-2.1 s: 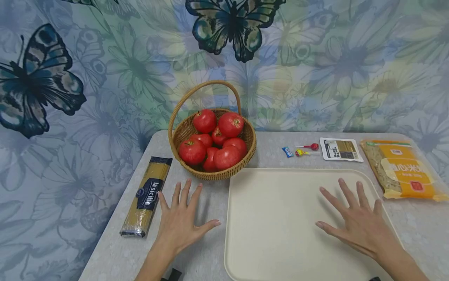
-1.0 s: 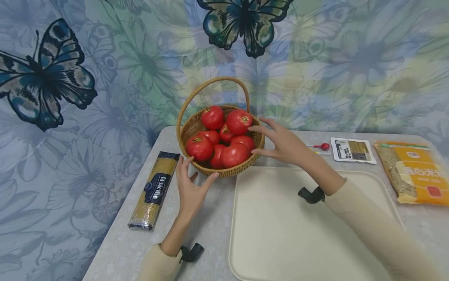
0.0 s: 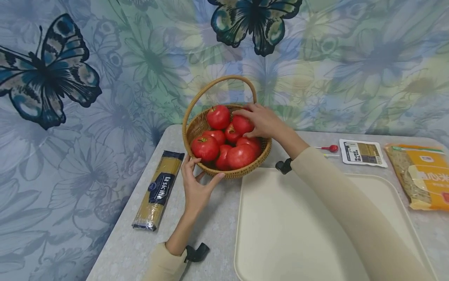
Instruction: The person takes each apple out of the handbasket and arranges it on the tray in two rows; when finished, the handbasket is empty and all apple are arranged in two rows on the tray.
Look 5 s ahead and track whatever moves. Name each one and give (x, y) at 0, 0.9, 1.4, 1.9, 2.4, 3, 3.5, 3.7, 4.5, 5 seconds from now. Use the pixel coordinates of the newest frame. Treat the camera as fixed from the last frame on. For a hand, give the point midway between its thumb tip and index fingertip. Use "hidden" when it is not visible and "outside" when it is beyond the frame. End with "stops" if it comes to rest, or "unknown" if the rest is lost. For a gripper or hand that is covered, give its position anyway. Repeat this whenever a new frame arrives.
red apple: (243, 123) (291, 152) (284, 183) (279, 187) (278, 188) stops
red apple: (241, 157) (241, 157) (241, 157) (241, 157) (241, 157) (241, 157) (240, 157) (240, 157) (286, 151) (311, 185)
right hand: (233, 126) (283, 152) (277, 182) (273, 186) (273, 189) (255, 159) (230, 155) (229, 157) (276, 154) (301, 188)

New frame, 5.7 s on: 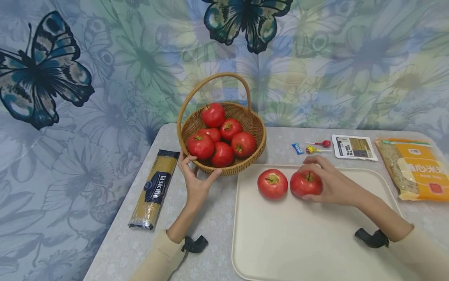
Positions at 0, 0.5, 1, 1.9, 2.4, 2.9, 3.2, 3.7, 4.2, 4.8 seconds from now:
red apple: (201, 146) (201, 146) (199, 145) (206, 137) (286, 134) (345, 170) (342, 184) (334, 183) stops
right hand: (297, 185) (255, 153) (198, 141) (199, 138) (280, 138) (336, 174) (335, 187) (329, 175) (253, 138) (208, 110)

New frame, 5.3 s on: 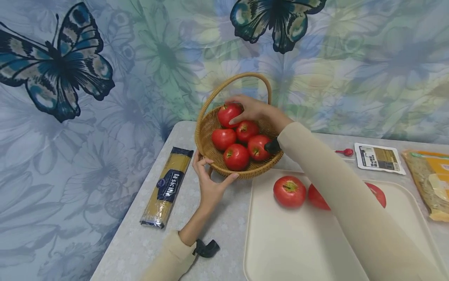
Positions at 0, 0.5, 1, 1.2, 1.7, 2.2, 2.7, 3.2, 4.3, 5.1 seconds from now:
red apple: (229, 115) (230, 115) (241, 120) (267, 131) (370, 164) (413, 199) (412, 206) stops
right hand: (222, 114) (223, 116) (233, 122) (258, 133) (357, 166) (398, 200) (393, 207) (383, 200) (251, 147) (251, 147)

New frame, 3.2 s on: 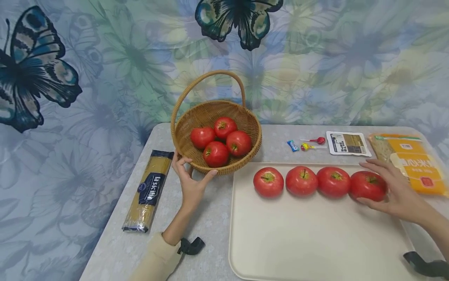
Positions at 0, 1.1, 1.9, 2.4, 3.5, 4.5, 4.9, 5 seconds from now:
red apple: (239, 144) (238, 144) (237, 142) (254, 151) (274, 217) stops
right hand: (350, 183) (227, 143) (228, 143) (249, 153) (267, 214) (221, 145) (211, 148) (211, 150)

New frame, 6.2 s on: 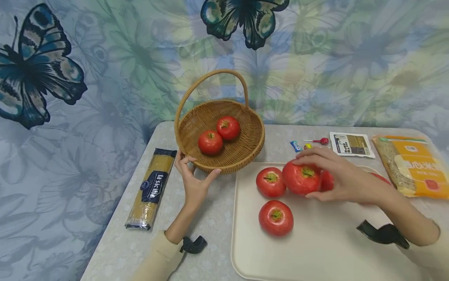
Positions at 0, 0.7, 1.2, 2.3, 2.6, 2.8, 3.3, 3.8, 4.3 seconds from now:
red apple: (302, 176) (314, 215) stops
red apple: (228, 128) (228, 128) (228, 128) (227, 127) (227, 129) (226, 128) (229, 125) (276, 135) (355, 195)
right hand: (295, 180) (305, 218) (303, 212) (217, 125) (217, 132) (218, 131) (219, 127) (269, 139) (344, 200)

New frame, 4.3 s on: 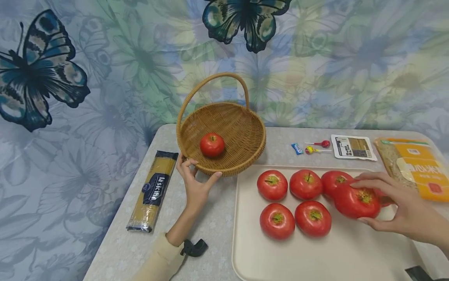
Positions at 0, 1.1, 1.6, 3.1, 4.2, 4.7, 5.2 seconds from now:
red apple: (357, 200) (351, 219) stops
red apple: (212, 145) (212, 145) (212, 145) (211, 145) (232, 140) (334, 160) (403, 217)
right hand: (346, 205) (341, 223) (330, 200) (201, 144) (224, 143) (326, 167) (390, 221)

